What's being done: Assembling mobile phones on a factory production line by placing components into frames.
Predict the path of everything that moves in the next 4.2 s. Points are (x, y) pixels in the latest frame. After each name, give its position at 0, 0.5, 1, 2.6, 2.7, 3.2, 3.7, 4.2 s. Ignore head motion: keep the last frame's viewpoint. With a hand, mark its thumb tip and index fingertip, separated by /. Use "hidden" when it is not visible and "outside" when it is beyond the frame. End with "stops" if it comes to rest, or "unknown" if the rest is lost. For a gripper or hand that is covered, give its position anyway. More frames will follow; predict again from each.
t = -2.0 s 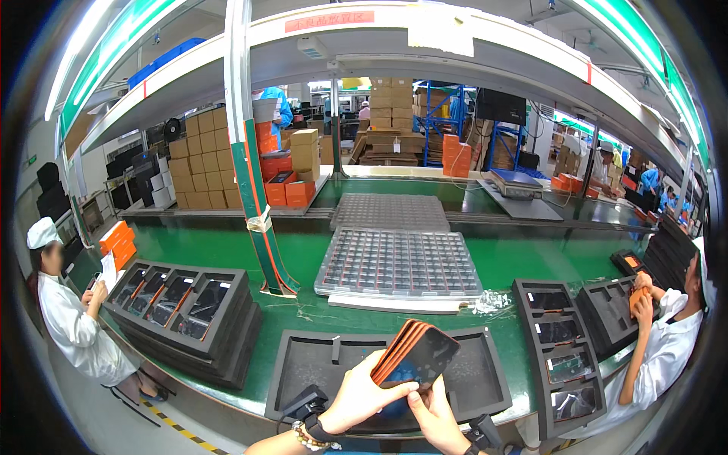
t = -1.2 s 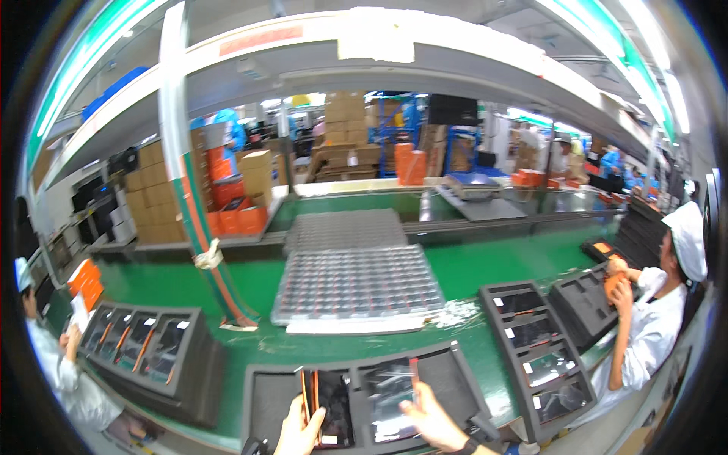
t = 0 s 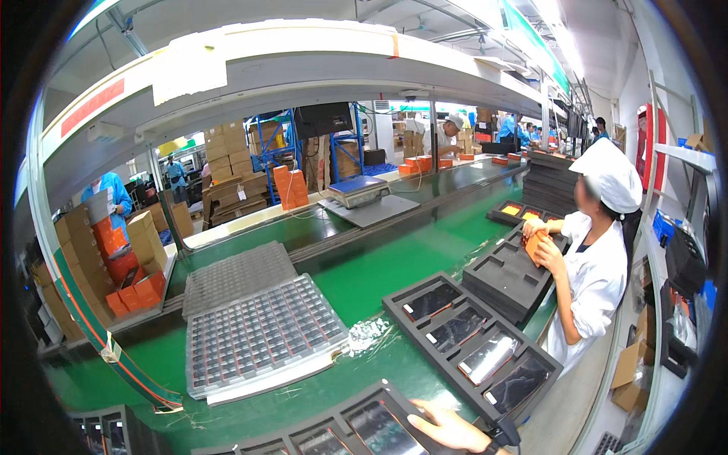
black foam tray: (336, 439) (372, 410) (480, 340) (466, 336) stops
black foam tray: (100, 436) (100, 436) (100, 436) hidden outside outside (347, 443) outside
set of orange-edged phones: (344, 441) (375, 418) (479, 339) (471, 335) stops
set of orange-edged phones: (99, 438) (99, 438) (99, 438) hidden outside outside (351, 443) outside
left hand: outside (215, 410)/(233, 400) (394, 331)/(403, 326) outside outside outside outside outside
right hand: (412, 421)/(414, 401) (508, 446)/(500, 426) (534, 401)/(540, 383) (434, 450)/(426, 447) outside outside outside outside

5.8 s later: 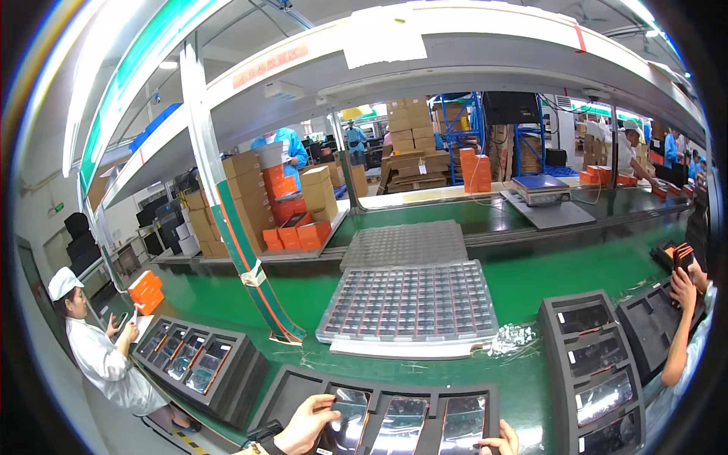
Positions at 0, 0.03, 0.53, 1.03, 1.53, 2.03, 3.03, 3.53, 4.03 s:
black foam tray: (375, 423) (375, 423) (380, 421) (372, 414) (376, 409) stops
set of orange-edged phones: (350, 421) (350, 421) (344, 416) (403, 421) (436, 423) (484, 418) (389, 414) (395, 419) hidden
left hand: (337, 414)/(334, 398) (334, 412)/(335, 398) (350, 411)/(355, 423) (411, 419)/(417, 430) (434, 427)/(440, 435) (485, 409)/(493, 422) (373, 435)/(407, 413) (380, 436)/(392, 408) (371, 437)/(379, 415)
right hand: (485, 450)/(483, 443) (485, 450)/(483, 443) (482, 453)/(479, 452) (478, 453)/(475, 450) (479, 449)/(491, 431) outside/(503, 426) (457, 424)/(465, 399) (403, 381)/(399, 384) (381, 280)/(379, 269)

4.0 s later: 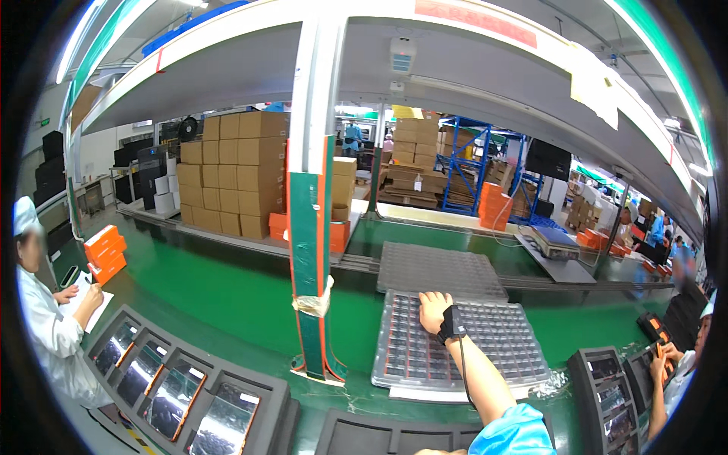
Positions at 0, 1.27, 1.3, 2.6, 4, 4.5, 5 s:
small orange phone components: hidden (387, 369) (387, 369) (390, 357) (406, 357) (467, 446) (462, 452)
left hand: outside outside/(475, 453) outside/(474, 453) outside/(475, 453) outside (473, 454)/(467, 438) outside/(460, 453)
right hand: (423, 306)/(420, 294) (395, 377)/(390, 369) (394, 378)/(390, 370) (394, 366)/(393, 359) (409, 364)/(406, 357) (476, 448)/(469, 442) outside/(461, 447)

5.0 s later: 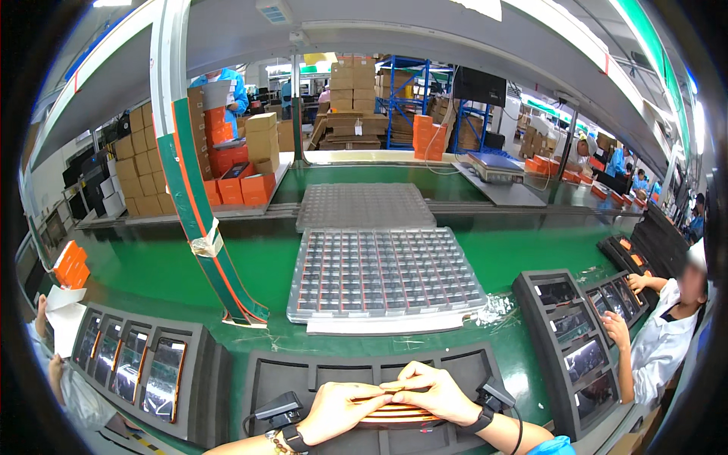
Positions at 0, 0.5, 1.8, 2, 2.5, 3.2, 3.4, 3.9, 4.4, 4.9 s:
small orange phone components: (387, 389) (394, 395) (421, 400) (420, 398) (395, 395) (427, 398) (424, 406) hidden hidden hidden
right hand: (393, 400)/(384, 383) (401, 397)/(407, 389) (427, 402)/(425, 396) (427, 413)/(427, 402) (401, 404)/(397, 390) (431, 395)/(436, 388) (427, 407)/(430, 401) (424, 428)/(428, 410) (425, 425)/(424, 404) (431, 394)/(442, 396)

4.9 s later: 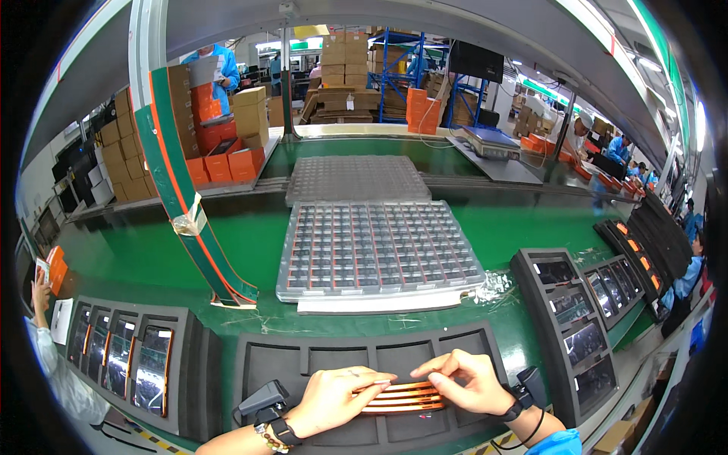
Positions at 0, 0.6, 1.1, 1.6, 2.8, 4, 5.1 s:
set of orange-edged phones: (398, 397) (396, 398) (394, 398) (392, 399) (395, 398) (400, 393) (383, 380)
left hand: (385, 386)/(393, 378) (382, 386)/(391, 377) (383, 385)/(391, 376) (385, 387)/(389, 378) (384, 388)/(389, 382) (391, 417)/(381, 380) (332, 382)/(341, 379)
right hand: (430, 378)/(441, 381) (427, 400)/(428, 398) (425, 418)/(426, 403) (399, 384)/(403, 378) (427, 413)/(430, 409) (431, 416)/(435, 395) (419, 386)/(412, 371)

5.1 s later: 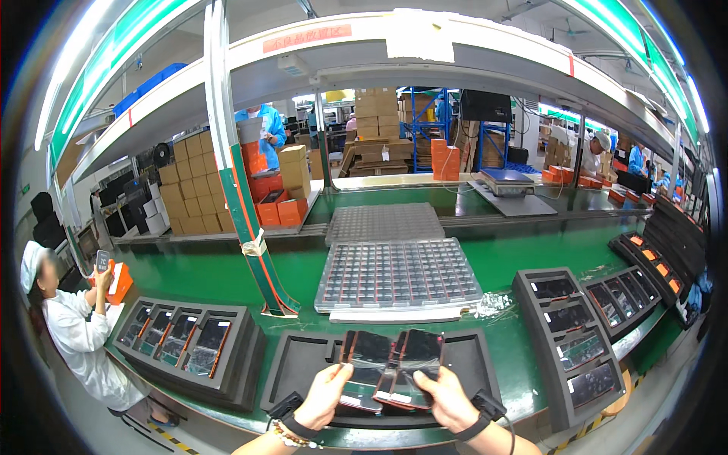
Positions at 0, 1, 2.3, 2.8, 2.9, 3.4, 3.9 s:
black foam tray: (381, 379) (381, 379) (381, 379) (380, 382) (380, 380) (410, 396) (545, 354)
set of orange-edged phones: (389, 370) (405, 379) (383, 376) (384, 379) (385, 376) (418, 396) (552, 351)
left hand: (349, 369)/(358, 370) (332, 372)/(332, 360) (296, 346)/(297, 347) (297, 364)/(292, 345) (287, 362)/(280, 343) (276, 397)/(276, 397) (452, 295)/(451, 301)
right hand: (416, 374)/(414, 365) (475, 378)/(490, 345) (474, 385)/(469, 380) (483, 387)/(477, 384) (491, 385)/(488, 377) (515, 426)/(505, 413) (610, 431)/(601, 427)

